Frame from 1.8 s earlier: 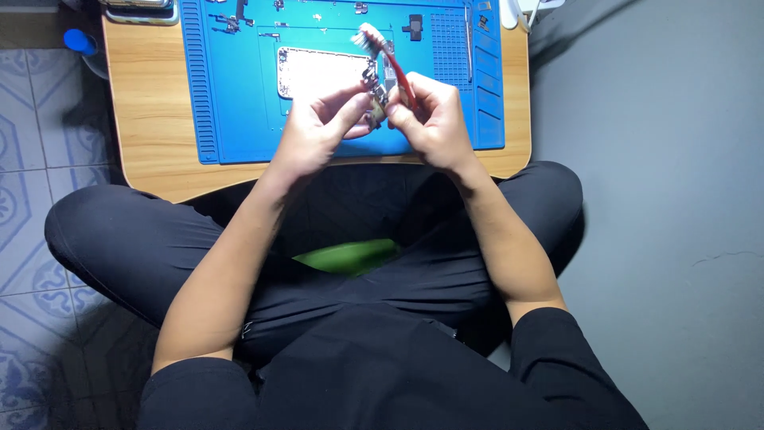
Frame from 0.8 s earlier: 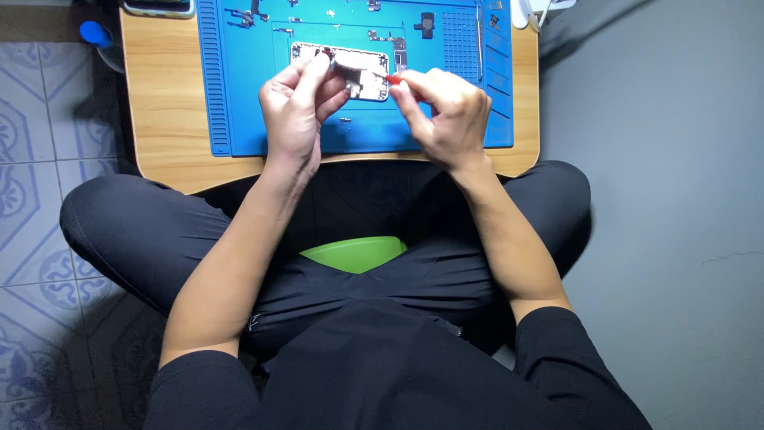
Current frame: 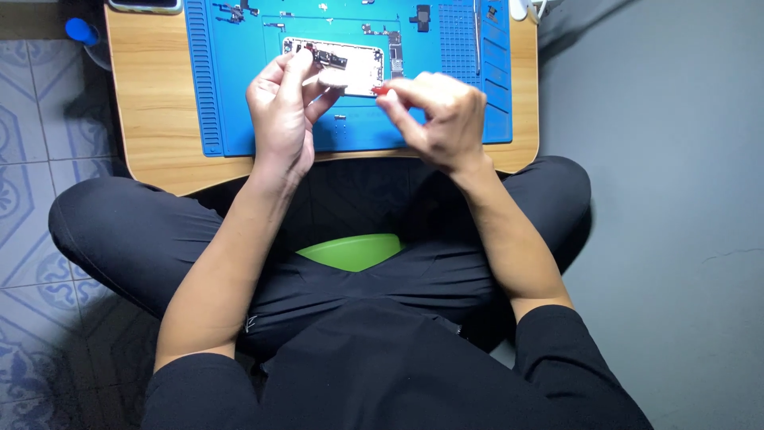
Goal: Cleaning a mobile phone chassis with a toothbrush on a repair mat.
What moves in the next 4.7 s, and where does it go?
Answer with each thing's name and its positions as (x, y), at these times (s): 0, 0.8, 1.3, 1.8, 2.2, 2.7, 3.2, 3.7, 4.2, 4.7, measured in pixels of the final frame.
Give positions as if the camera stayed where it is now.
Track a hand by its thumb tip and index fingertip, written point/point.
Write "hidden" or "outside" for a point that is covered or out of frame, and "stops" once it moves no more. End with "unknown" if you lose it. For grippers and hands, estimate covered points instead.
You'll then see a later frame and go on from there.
red and white toothbrush: (381, 90) (384, 91) (386, 84) (389, 79) (386, 79) (391, 68) (391, 73) (397, 83) (403, 62) (394, 79)
small phone flex cable assembly: (325, 62) (324, 64) (323, 66) (336, 80) (333, 76) (349, 89) (352, 96) (351, 99) (349, 90) (332, 75)
left hand: (301, 56)/(312, 55) (301, 55)/(312, 59) (301, 59)/(309, 63) (310, 63)/(323, 65) (318, 64)/(327, 58) (340, 79)/(342, 74) (343, 80)/(352, 79) (338, 81)/(349, 80) (336, 77)/(345, 77) (320, 69)/(324, 60)
right hand: (382, 92)/(383, 91) (383, 97)/(387, 88) (388, 87)/(392, 78) (390, 81)/(391, 75) (386, 84)/(386, 75) (394, 72)/(392, 62) (391, 76)/(391, 71) (395, 88)/(397, 78) (402, 71)/(408, 56) (397, 81)/(396, 78)

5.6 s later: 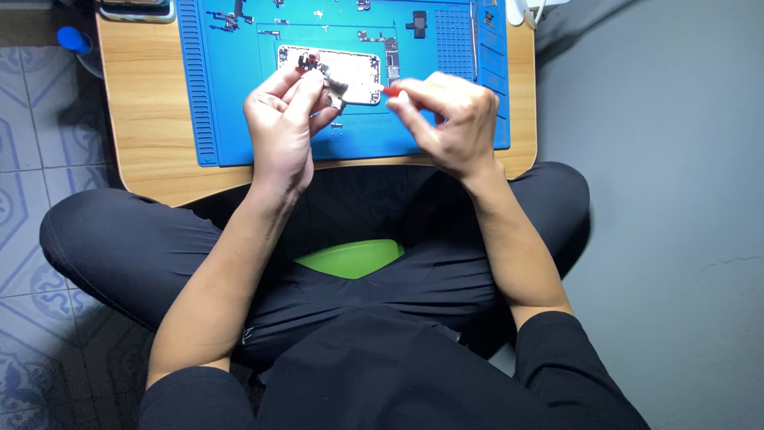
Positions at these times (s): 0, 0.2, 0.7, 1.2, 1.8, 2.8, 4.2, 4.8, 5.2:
red and white toothbrush: (390, 91) (393, 78) (385, 94) (396, 78) (399, 70) (404, 72) outside outside (614, 24)
small phone flex cable assembly: (325, 81) (328, 80) (330, 81) (340, 84) (347, 93) (354, 96) outside stops
left hand: (315, 77)/(318, 65) (315, 78)/(318, 69) (332, 94)/(320, 68) (337, 100)/(313, 70) (346, 105)/(322, 75) (350, 112)/(335, 86) (276, 50)/(292, 28) (285, 78)/(274, 60) (222, 51)/(216, 47)
right hand: (392, 96)/(391, 88) (396, 84)/(395, 75) (388, 96)/(389, 90) (393, 85)/(400, 76) (401, 78)/(405, 69) (370, 114)/(372, 115) outside outside (594, 45)/(576, 52)

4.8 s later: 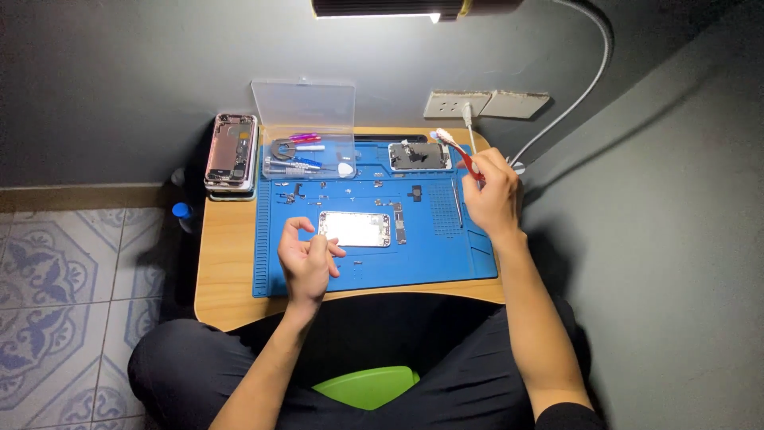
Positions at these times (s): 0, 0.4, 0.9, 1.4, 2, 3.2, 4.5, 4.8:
red and white toothbrush: (463, 156) (554, 194) (553, 215) (534, 235) (540, 238) (559, 186) (548, 174) (549, 171)
left hand: (321, 241)/(314, 230) (282, 229)/(279, 227) (187, 234)/(187, 254) (214, 275)/(208, 291) (192, 301)/(206, 306) (142, 199)/(151, 205) (163, 194)/(167, 195) (162, 193)/(170, 195)
right hand: (472, 173)/(458, 168) (545, 208)/(532, 212) (546, 235)/(532, 234) (534, 253)/(523, 261) (539, 255)/(530, 266) (550, 209)/(541, 209) (546, 186)/(546, 197) (548, 185)/(546, 193)

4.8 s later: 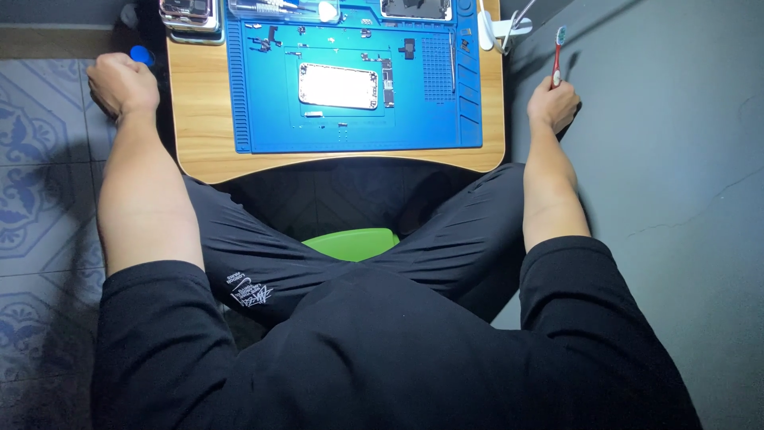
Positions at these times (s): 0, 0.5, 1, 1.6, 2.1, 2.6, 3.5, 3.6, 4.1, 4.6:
red and white toothbrush: (556, 62) (553, 60) (558, 62) (557, 62) (565, 68) (608, 42) (452, 47) (407, 43) (378, 96) (369, 97)
silver phone chassis: (338, 86) (338, 86) (338, 86) (338, 86) (338, 86) (341, 108) (345, 79) (342, 89) (329, 130) (339, 141)
left hand: (128, 68)/(138, 71) (125, 64)/(130, 72) (125, 71)/(127, 74) (119, 61)/(129, 79) (103, 21)/(78, 29) (342, 95)/(337, 92) (323, 56)/(324, 49) (313, 66)/(311, 41) (313, 110)/(317, 99) (349, 133)/(333, 96)
right hand: (553, 79)/(550, 89) (552, 73)/(547, 85) (555, 76)/(553, 88) (554, 75)/(553, 83) (556, 76)/(555, 90) (599, 56)/(578, 70) (470, 64)/(443, 70) (429, 67)/(417, 55) (390, 105)/(382, 85) (380, 101)/(373, 93)

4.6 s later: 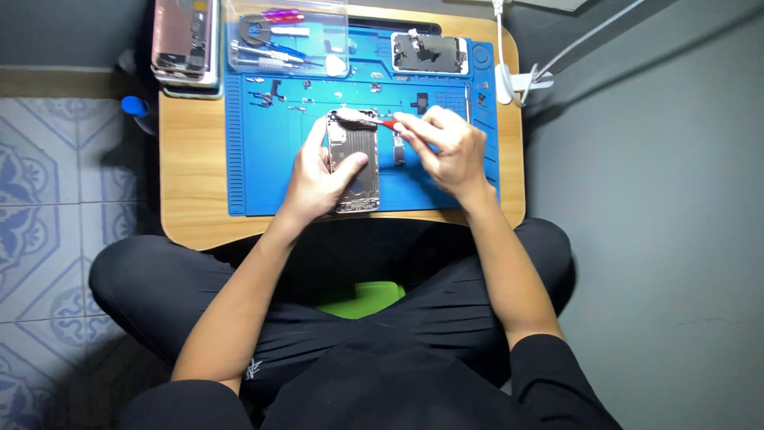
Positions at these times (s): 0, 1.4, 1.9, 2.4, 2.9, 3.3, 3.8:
red and white toothbrush: (390, 123) (381, 132) (387, 130) (394, 120) (391, 119) (388, 134) (388, 139)
left hand: (366, 159)/(349, 116) (319, 124)/(342, 100) (320, 125)/(347, 99) (319, 126)/(346, 102) (318, 126)/(347, 102) (320, 125)/(351, 103) (325, 131)/(350, 108)

